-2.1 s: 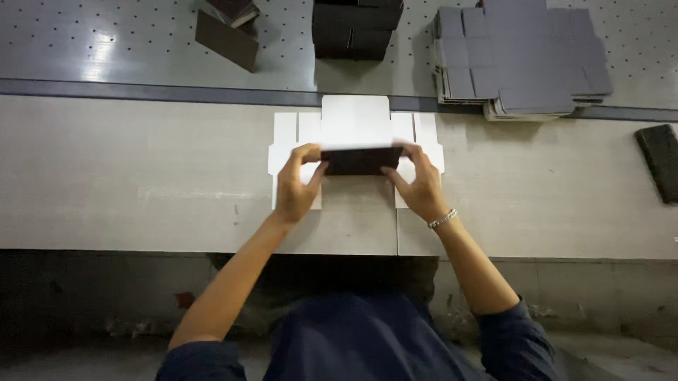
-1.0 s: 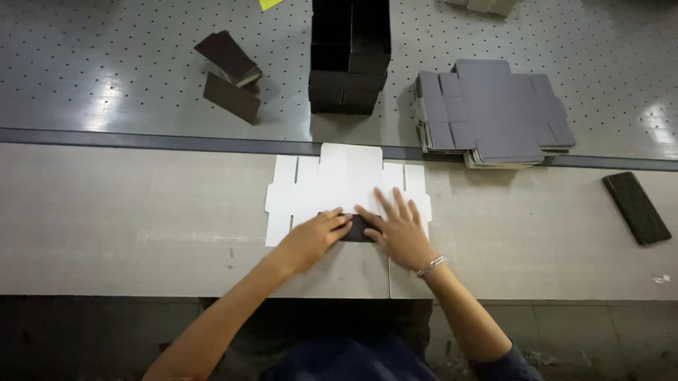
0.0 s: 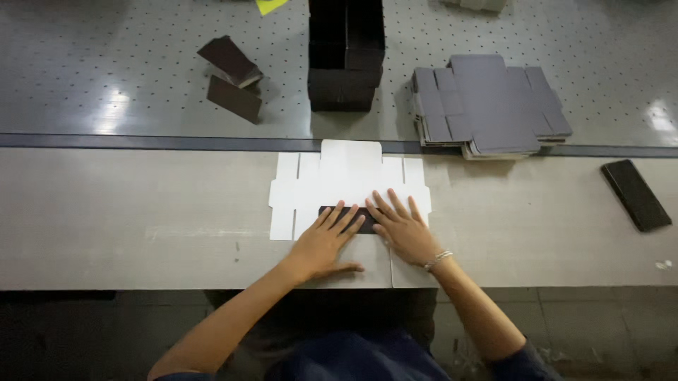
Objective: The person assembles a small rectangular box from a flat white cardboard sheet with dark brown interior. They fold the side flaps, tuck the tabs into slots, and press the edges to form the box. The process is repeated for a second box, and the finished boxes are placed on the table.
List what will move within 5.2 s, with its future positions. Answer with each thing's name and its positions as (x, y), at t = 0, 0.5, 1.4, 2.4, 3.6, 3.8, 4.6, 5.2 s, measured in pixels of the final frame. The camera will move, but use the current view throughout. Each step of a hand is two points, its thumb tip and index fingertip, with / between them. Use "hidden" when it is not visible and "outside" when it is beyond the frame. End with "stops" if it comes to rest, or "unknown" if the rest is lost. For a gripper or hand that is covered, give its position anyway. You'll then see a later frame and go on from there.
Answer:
white and dark brown cardboard box blank: (350, 195) (351, 193) (352, 191) (343, 209) (344, 204) (343, 203) (343, 197) (342, 195)
left hand: (364, 273)/(363, 218) (345, 232)/(341, 212) (369, 208)/(359, 175) (350, 293)/(358, 229) (330, 208)/(328, 194) (355, 240)/(347, 201) (325, 215)/(324, 211) (320, 233)/(329, 231)
right hand: (375, 226)/(364, 203) (363, 233)/(366, 213) (363, 197)/(361, 178) (397, 229)/(405, 221) (362, 211)/(379, 174) (362, 209)/(357, 186) (378, 209)/(377, 203) (375, 231)/(366, 223)

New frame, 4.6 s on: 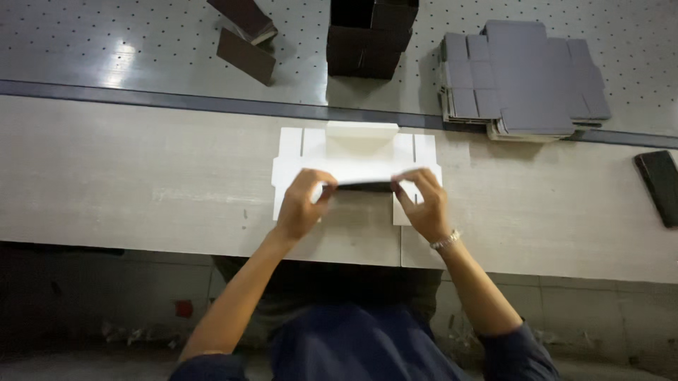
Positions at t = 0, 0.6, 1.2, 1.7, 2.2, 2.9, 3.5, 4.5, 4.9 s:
white and dark brown cardboard box blank: (358, 170) (357, 168) (355, 166) (354, 164) (355, 168) (354, 165) (348, 168) (370, 192) (368, 183)
left hand: (337, 189)/(337, 184) (332, 207)/(341, 205) (368, 246)/(362, 187) (355, 245)/(341, 184) (366, 214)/(368, 187) (341, 179)/(345, 158) (343, 186)/(352, 175) (327, 273)/(346, 218) (327, 246)/(334, 226)
right hand: (393, 185)/(393, 179) (389, 208)/(380, 199) (374, 194)/(363, 170) (382, 198)/(373, 173) (371, 216)/(371, 176) (374, 166)/(372, 161) (382, 162)/(386, 139) (401, 281)/(383, 221) (399, 240)/(397, 224)

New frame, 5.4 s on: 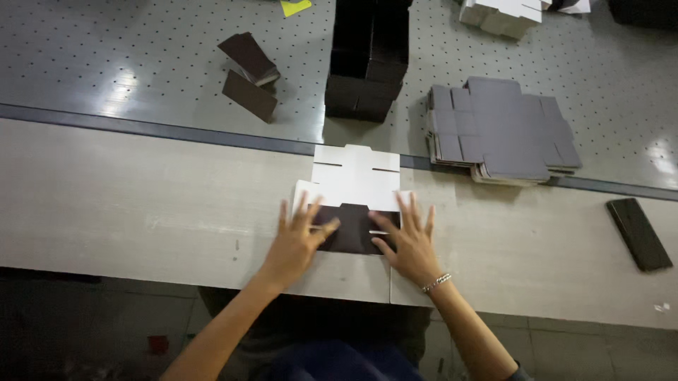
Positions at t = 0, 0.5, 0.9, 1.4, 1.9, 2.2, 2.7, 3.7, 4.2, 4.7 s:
white and dark brown cardboard box blank: (355, 207) (353, 203) (356, 202) (353, 199) (355, 192) (355, 191) (355, 187) (358, 203) (352, 212) (355, 216)
left hand: (323, 239)/(336, 220) (357, 293)/(358, 229) (331, 235)/(337, 232) (327, 266)/(335, 255) (341, 245)/(346, 236) (352, 288)/(356, 238) (343, 219)/(348, 215) (326, 238)/(323, 238) (290, 236)/(293, 231) (306, 215)/(279, 180)
right hand: (372, 240)/(369, 212) (352, 241)/(350, 213) (379, 237)/(380, 240) (369, 274)/(362, 262) (360, 243)/(362, 223) (345, 254)/(349, 220) (366, 221)/(368, 221) (349, 277)/(327, 246) (316, 236)/(320, 233) (312, 235)/(306, 230)

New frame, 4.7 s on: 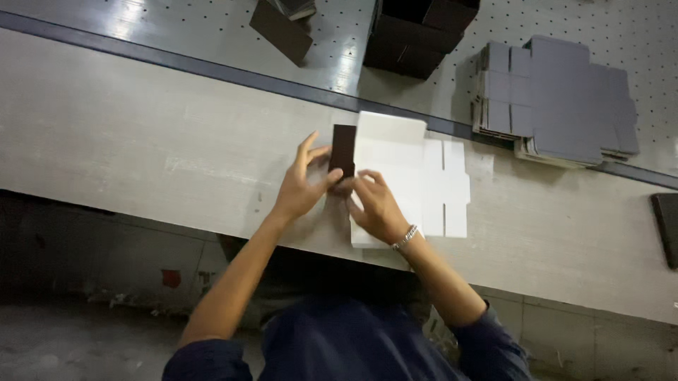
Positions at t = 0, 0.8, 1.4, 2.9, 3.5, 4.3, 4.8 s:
white and dark brown cardboard box blank: (394, 182) (364, 181) (361, 178) (392, 175) (392, 177) (387, 177) (394, 181)
left hand: (341, 175)/(315, 133) (427, 285)/(416, 287) (406, 202)/(412, 167) (362, 209)/(368, 183) (386, 212)/(373, 159) (370, 232)/(374, 213) (380, 267)/(387, 226)
right hand: (346, 197)/(341, 191) (413, 210)/(409, 206) (420, 186)/(437, 169) (405, 212)/(442, 177) (395, 219)/(416, 172) (393, 228)/(404, 216) (378, 250)/(383, 212)

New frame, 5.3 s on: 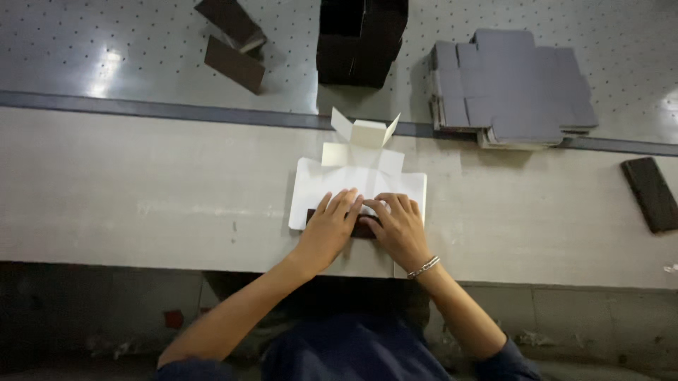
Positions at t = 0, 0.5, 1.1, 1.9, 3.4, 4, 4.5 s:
white and dark brown cardboard box blank: (359, 184) (369, 191) (370, 186) (379, 179) (330, 177) (333, 190) (347, 181)
left hand: (352, 222)/(362, 199) (336, 226)/(336, 223) (323, 214)/(313, 216) (309, 208)/(300, 205) (361, 220)/(382, 177) (276, 236)/(296, 199) (330, 194)/(333, 193)
right hand: (366, 220)/(365, 203) (362, 269)/(353, 239) (330, 207)/(338, 199) (351, 301)/(348, 264) (379, 195)/(401, 165) (378, 196)/(393, 187) (359, 194)/(358, 195)

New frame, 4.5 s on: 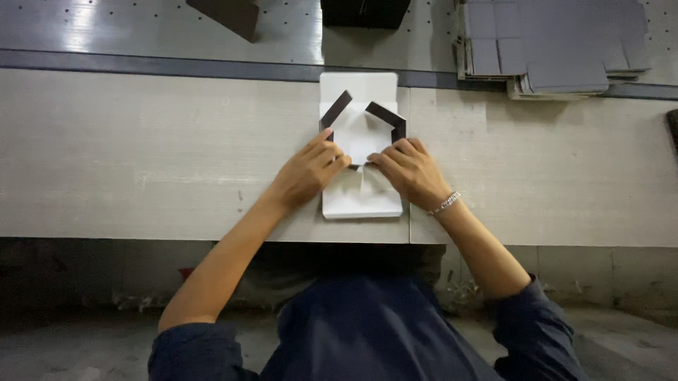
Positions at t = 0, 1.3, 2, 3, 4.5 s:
white and dark brown cardboard box blank: (361, 146) (363, 140) (365, 117) (360, 126) (357, 130)
left hand: (342, 161)/(345, 159) (315, 169)/(348, 154) (345, 151)/(337, 96) (324, 162)/(333, 156) (339, 150)/(340, 150)
right hand: (375, 160)/(374, 161) (397, 199)/(375, 150) (386, 135)/(404, 118) (396, 166)/(382, 154) (369, 154)/(372, 152)

